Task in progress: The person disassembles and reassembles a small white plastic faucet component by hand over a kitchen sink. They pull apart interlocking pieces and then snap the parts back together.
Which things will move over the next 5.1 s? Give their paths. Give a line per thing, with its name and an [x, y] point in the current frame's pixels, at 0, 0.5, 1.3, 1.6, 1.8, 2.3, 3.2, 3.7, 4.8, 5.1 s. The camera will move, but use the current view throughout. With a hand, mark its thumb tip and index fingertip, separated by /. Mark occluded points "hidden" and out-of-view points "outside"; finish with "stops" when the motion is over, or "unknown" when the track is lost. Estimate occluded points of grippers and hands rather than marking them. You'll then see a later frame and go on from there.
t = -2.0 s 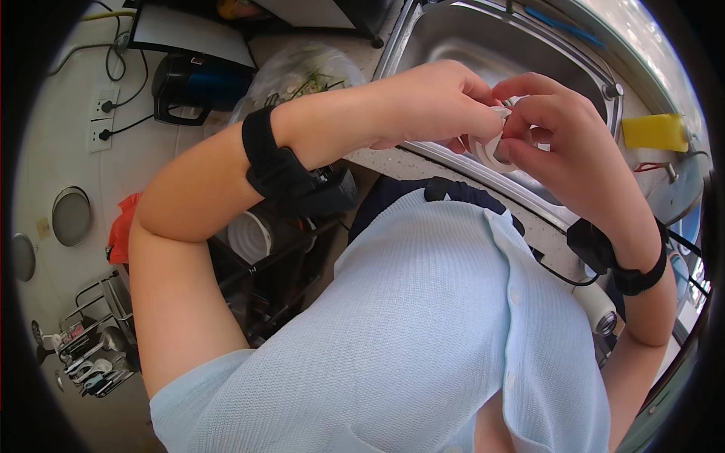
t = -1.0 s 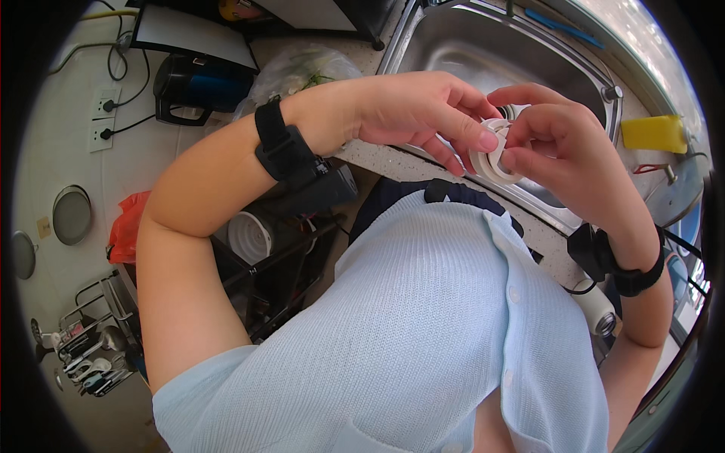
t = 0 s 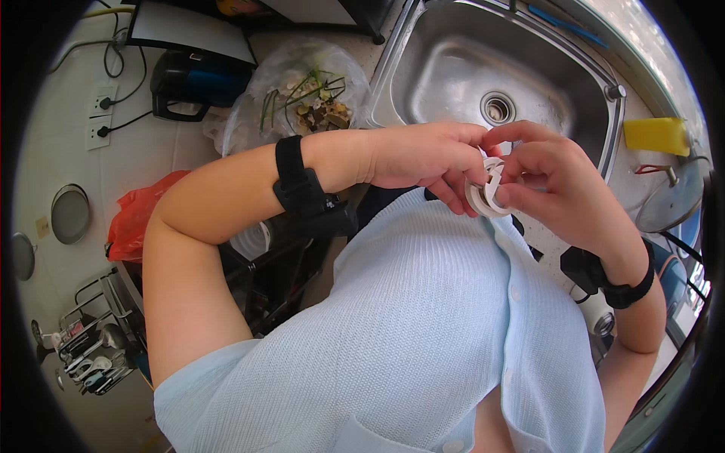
round white plastic lid body: [486, 190] [475, 214] [468, 223] [472, 222] [473, 221] [474, 220] [473, 225] [471, 221] [509, 50] [503, 9]
white pronged plastic insert: [493, 183] [482, 209] [473, 218] [475, 217] [476, 217] [476, 215] [475, 222] [474, 217] [517, 50] [512, 9]
left hand: [482, 179]/[504, 167] [472, 211]/[485, 201] [463, 217]/[480, 217] [459, 217]/[479, 220] [461, 217]/[477, 220] [465, 215]/[477, 220] [462, 219]/[474, 223] [477, 230]/[478, 222] [515, 71]/[506, 39] [519, 32]/outside
right hand: [508, 193]/[518, 193] [493, 218]/[494, 213] [483, 227]/[484, 222] [486, 228]/[487, 223] [486, 225]/[485, 220] [485, 223]/[485, 217] [486, 230]/[487, 225] [481, 225]/[487, 221] [518, 47]/[515, 53] [517, 6]/[513, 14]

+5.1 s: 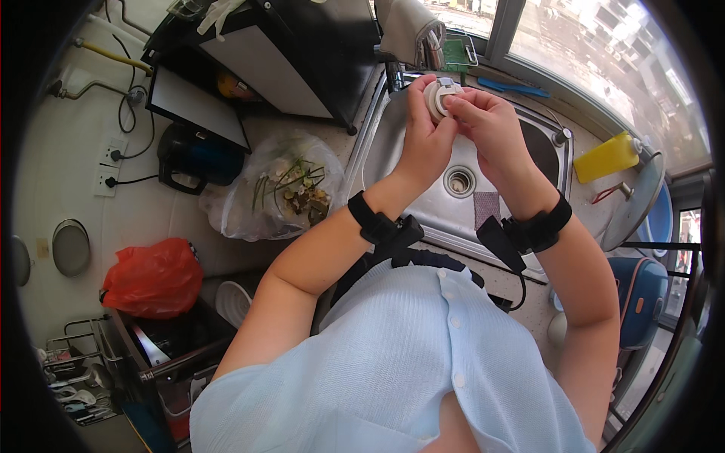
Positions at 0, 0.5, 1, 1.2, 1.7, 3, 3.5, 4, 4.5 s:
round white plastic lid body: [441, 100] [443, 76] [446, 69] [449, 68] [449, 70] [451, 73] [461, 84] [453, 81] [446, 81]
white pronged plastic insert: [447, 99] [448, 74] [452, 68] [456, 67] [454, 69] [456, 72] [469, 85] [458, 81] [451, 80]
left hand: [455, 116]/[440, 81] [444, 92]/[427, 55] [447, 90]/[430, 47] [452, 95]/[430, 42] [445, 98]/[434, 44] [444, 102]/[439, 47] [461, 117]/[446, 48] [443, 111]/[443, 49] [430, 114]/[435, 43]
right hand: [449, 97]/[447, 104] [448, 76]/[446, 78] [455, 67]/[449, 73] [457, 65]/[454, 67] [456, 65]/[455, 67] [456, 69]/[453, 71] [475, 85]/[468, 88] [465, 84]/[456, 85] [462, 75]/[448, 77]

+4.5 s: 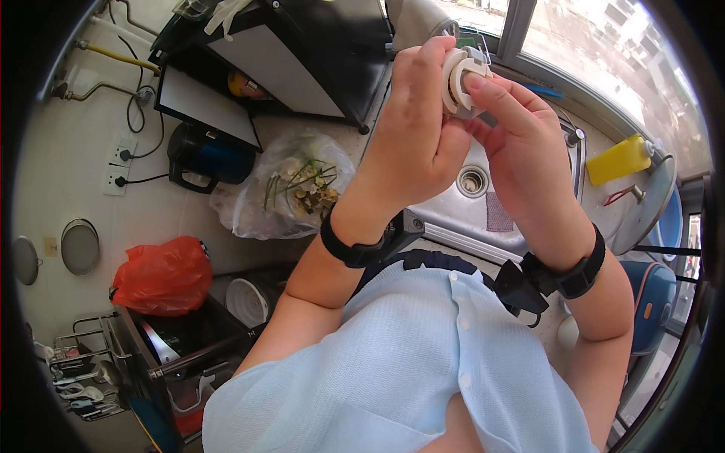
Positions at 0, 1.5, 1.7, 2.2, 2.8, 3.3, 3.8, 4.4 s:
round white plastic lid body: [462, 83] [485, 85] [482, 83] [480, 86] [474, 89] [472, 89] [465, 93] [462, 87]
white pronged plastic insert: [468, 82] [500, 84] [496, 82] [493, 85] [485, 88] [485, 89] [488, 96] [520, 108]
left hand: [446, 116]/[451, 44] [487, 118]/[486, 47] [488, 120]/[484, 44] [458, 107]/[474, 46] [459, 113]/[475, 52] [448, 107]/[470, 54] [489, 139]/[472, 54] [472, 113]/[463, 56]
right hand: [479, 77]/[465, 79] [516, 81]/[490, 80] [511, 81]/[486, 75] [506, 85]/[484, 79] [497, 88]/[481, 86] [502, 85]/[480, 82] [505, 92]/[485, 90] [535, 100]/[518, 101]

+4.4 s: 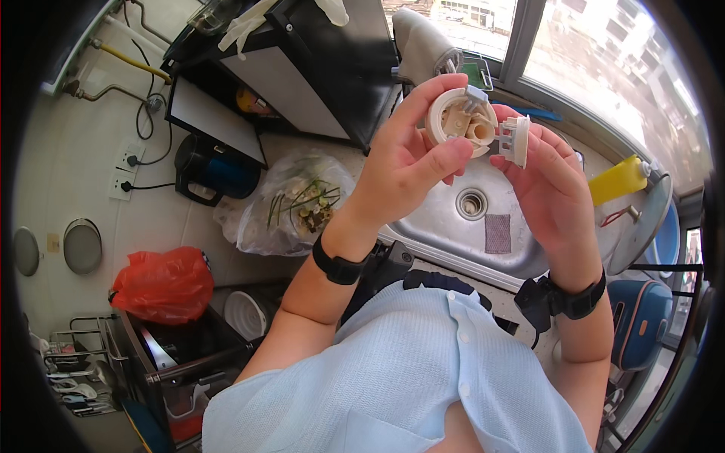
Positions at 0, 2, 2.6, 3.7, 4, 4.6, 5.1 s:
round white plastic lid body: [461, 121] [521, 202] [523, 198] [496, 220] [454, 231] [409, 214] [366, 201]
white pronged plastic insert: [514, 140] [535, 269] [541, 267] [488, 295] [457, 314] [422, 301] [380, 291]
left hand: [469, 148]/[463, 90] [475, 195]/[527, 134] [479, 186]/[518, 125] [443, 184]/[451, 162] [402, 196]/[412, 175] [358, 175]/[375, 165] [329, 166]/[342, 159]
right hand: [529, 133]/[513, 134] [533, 281]/[536, 258] [537, 283]/[540, 257] [471, 290]/[484, 281] [439, 303]/[453, 298] [400, 287]/[423, 287] [369, 269]/[376, 276]

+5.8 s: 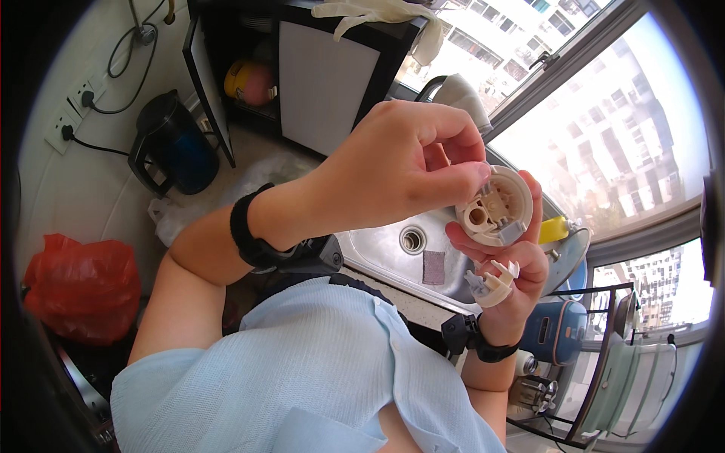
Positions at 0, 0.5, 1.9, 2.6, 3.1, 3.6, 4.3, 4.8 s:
round white plastic lid body: [495, 206] [487, 198] [497, 201] [492, 195] [497, 221] [472, 192] [435, 214] [457, 216]
white pronged plastic insert: [494, 284] [480, 271] [490, 270] [485, 266] [490, 292] [485, 280] [484, 223] [486, 219]
left hand: [469, 175]/[469, 170] [464, 178]/[464, 166] [467, 175]/[470, 168] [467, 171]/[484, 150] [482, 200]/[503, 176] [473, 191]/[484, 177] [447, 207]/[442, 213] [475, 234]/[465, 215]
right hand: [499, 280]/[484, 267] [471, 269]/[475, 263] [476, 260]/[486, 268] [473, 259]/[482, 261] [470, 285]/[481, 281] [478, 276]/[485, 266] [488, 224]/[482, 224] [483, 227]/[480, 221]

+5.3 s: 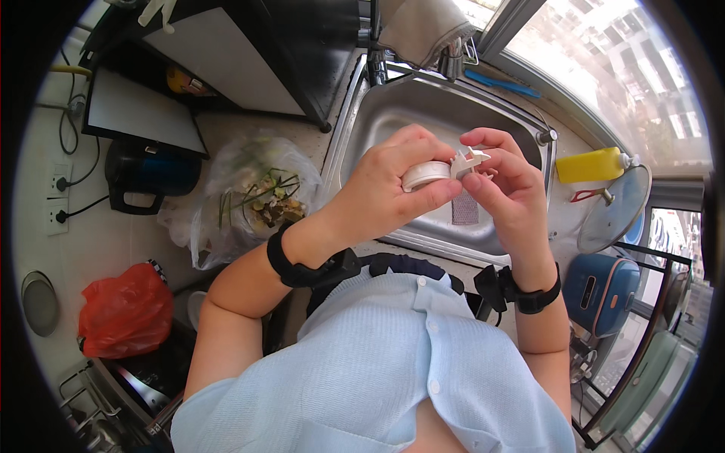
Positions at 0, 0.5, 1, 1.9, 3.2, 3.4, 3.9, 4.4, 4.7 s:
round white plastic lid body: [427, 178] [425, 183] [406, 195] [427, 207] [443, 191] [484, 214] [553, 277] [553, 293] [561, 290]
white pronged plastic insert: [468, 162] [471, 173] [459, 189] [466, 268] [432, 233] [523, 247] [575, 275] [572, 293] [582, 288]
small gray-blue plastic button: hidden [553, 236] [553, 236] [553, 236] [553, 236] [553, 236] [553, 236] [541, 233] [569, 258]
left hand: [448, 193]/[450, 164] [450, 200]/[458, 177] [439, 208]/[445, 185] [430, 205]/[444, 181] [452, 176]/[458, 179] [500, 206]/[497, 211] [567, 259]/[552, 259] [536, 229]/[542, 229] [562, 261]/[571, 252]
right hand: [466, 182]/[462, 167] [478, 186]/[465, 182] [457, 211]/[452, 201] [464, 281]/[478, 267] [431, 248]/[440, 241] [522, 255]/[520, 244] [578, 278]/[576, 265] [572, 294]/[572, 284] [582, 289]/[581, 279]

